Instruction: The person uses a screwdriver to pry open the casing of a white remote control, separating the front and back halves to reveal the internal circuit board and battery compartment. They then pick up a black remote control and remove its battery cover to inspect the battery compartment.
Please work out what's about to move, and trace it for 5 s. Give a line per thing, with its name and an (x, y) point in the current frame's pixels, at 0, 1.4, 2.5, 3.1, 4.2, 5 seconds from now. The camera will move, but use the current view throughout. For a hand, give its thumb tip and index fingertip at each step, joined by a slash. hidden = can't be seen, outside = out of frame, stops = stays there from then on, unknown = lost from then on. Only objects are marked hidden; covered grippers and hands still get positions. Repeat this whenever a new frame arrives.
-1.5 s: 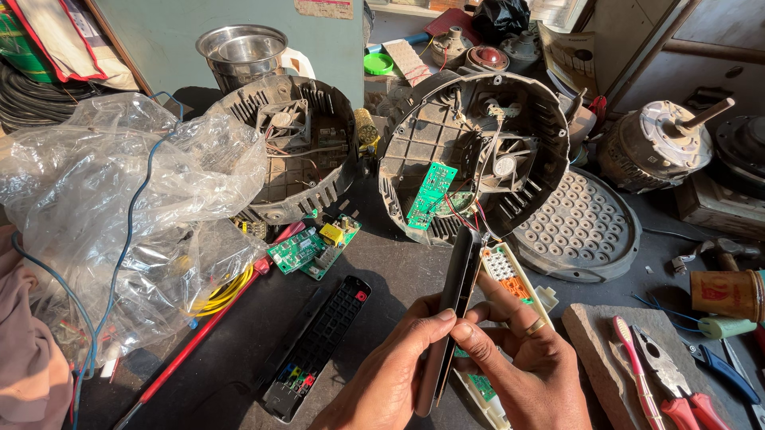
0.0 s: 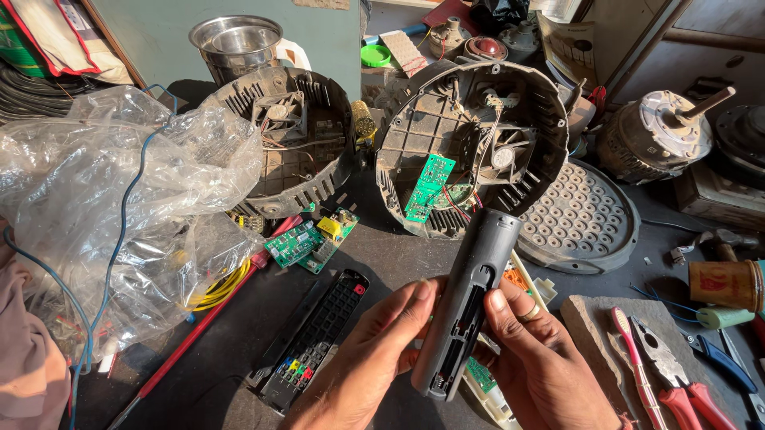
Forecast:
black remote back casing: (466, 305) (413, 307) (423, 301) (418, 296) (418, 306) (414, 300)
small metal battery spring: hidden hidden (479, 297) (471, 308) (461, 313) (456, 312)
left hand: (423, 293)/(450, 298) (406, 286)/(412, 305) (410, 287)/(421, 295) (394, 278)/(411, 287) (409, 281)/(410, 289) (404, 282)/(409, 284)
right hand: (504, 305)/(477, 284) (491, 347)/(493, 333) (504, 315)/(494, 295) (496, 316)/(479, 306) (486, 318)/(476, 311) (475, 316)/(460, 314)

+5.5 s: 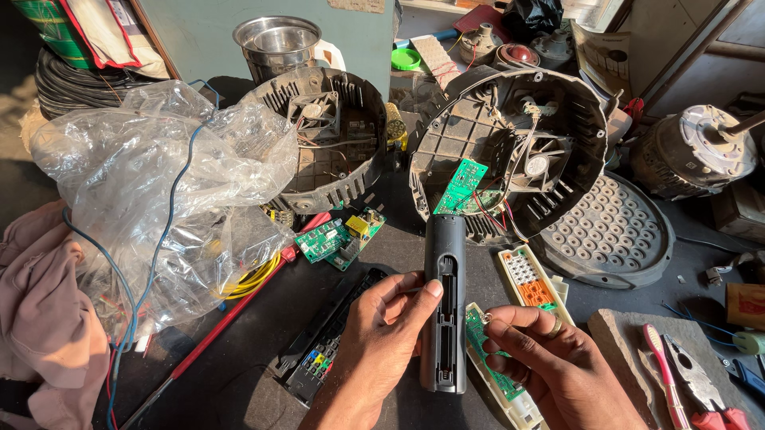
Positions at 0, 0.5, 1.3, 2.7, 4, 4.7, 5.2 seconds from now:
black remote back casing: (445, 303) (446, 304) (450, 306) (417, 303) (418, 271) (426, 312) (441, 322)
small metal battery spring: (488, 317) (484, 318) (475, 327) (487, 322) (486, 319) (457, 331) (450, 331)
long dark green remote circuit board: hidden hidden hidden hidden (448, 267) (401, 290) (401, 290)
left hand: (438, 279)/(434, 290) (434, 282)/(437, 291) (438, 282)/(438, 293) (418, 276)/(429, 297) (436, 283)/(426, 293) (410, 270)/(439, 309) (429, 284)/(449, 308)
right hand: (510, 326)/(492, 324) (507, 328)/(491, 328) (496, 337)/(486, 333) (503, 332)/(494, 328) (505, 328)/(493, 327) (472, 344)/(470, 340) (462, 354)/(462, 335)

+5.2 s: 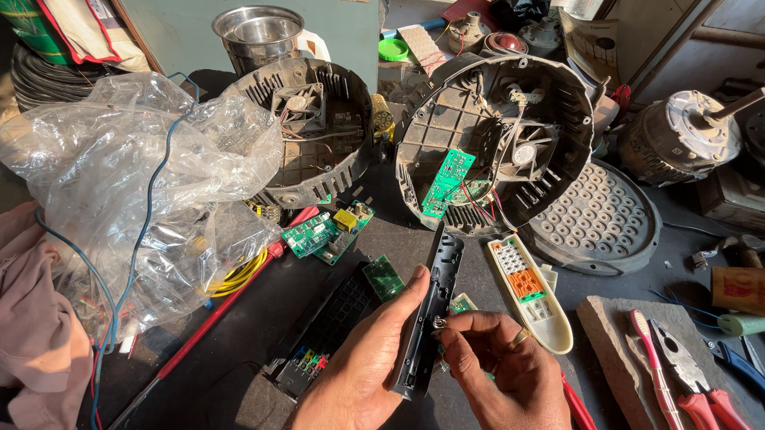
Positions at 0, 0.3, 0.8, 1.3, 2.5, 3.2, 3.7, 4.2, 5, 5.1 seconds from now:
black remote back casing: (429, 313) (431, 314) (433, 314) (433, 314) (430, 317) (431, 320) (433, 322) (433, 322) (442, 326) (445, 327)
left hand: (416, 276)/(436, 299) (418, 278)/(442, 301) (419, 277)/(441, 300) (421, 275)/(442, 301) (419, 283)/(434, 304) (422, 288)/(446, 301) (422, 288)/(446, 301) (429, 286)/(447, 306) (437, 295)/(466, 312) (439, 299)/(468, 315)
right hand: (450, 345)/(450, 326) (446, 350)/(449, 325) (440, 351)/(447, 328) (433, 353)/(438, 329) (443, 351)/(436, 331) (440, 350)/(440, 332) (446, 340)/(446, 320) (446, 360)/(454, 340) (447, 362)/(452, 342) (443, 367)/(451, 345)

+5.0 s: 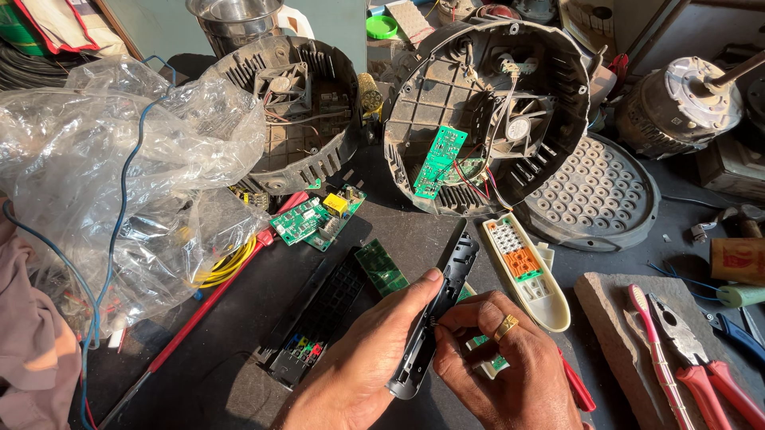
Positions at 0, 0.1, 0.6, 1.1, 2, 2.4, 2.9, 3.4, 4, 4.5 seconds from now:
left hand: (430, 279)/(460, 296) (431, 283)/(462, 298) (437, 290)/(463, 299) (440, 293)/(461, 302) (426, 272)/(451, 288) (429, 274)/(446, 293) (432, 277)/(449, 297) (440, 284)/(464, 299) stops
right hand: (441, 346)/(446, 326) (438, 352)/(446, 329) (442, 363)/(447, 341) (443, 361)/(452, 342) (442, 353)/(447, 324) (443, 357)/(446, 324) (446, 357)/(457, 331) stops

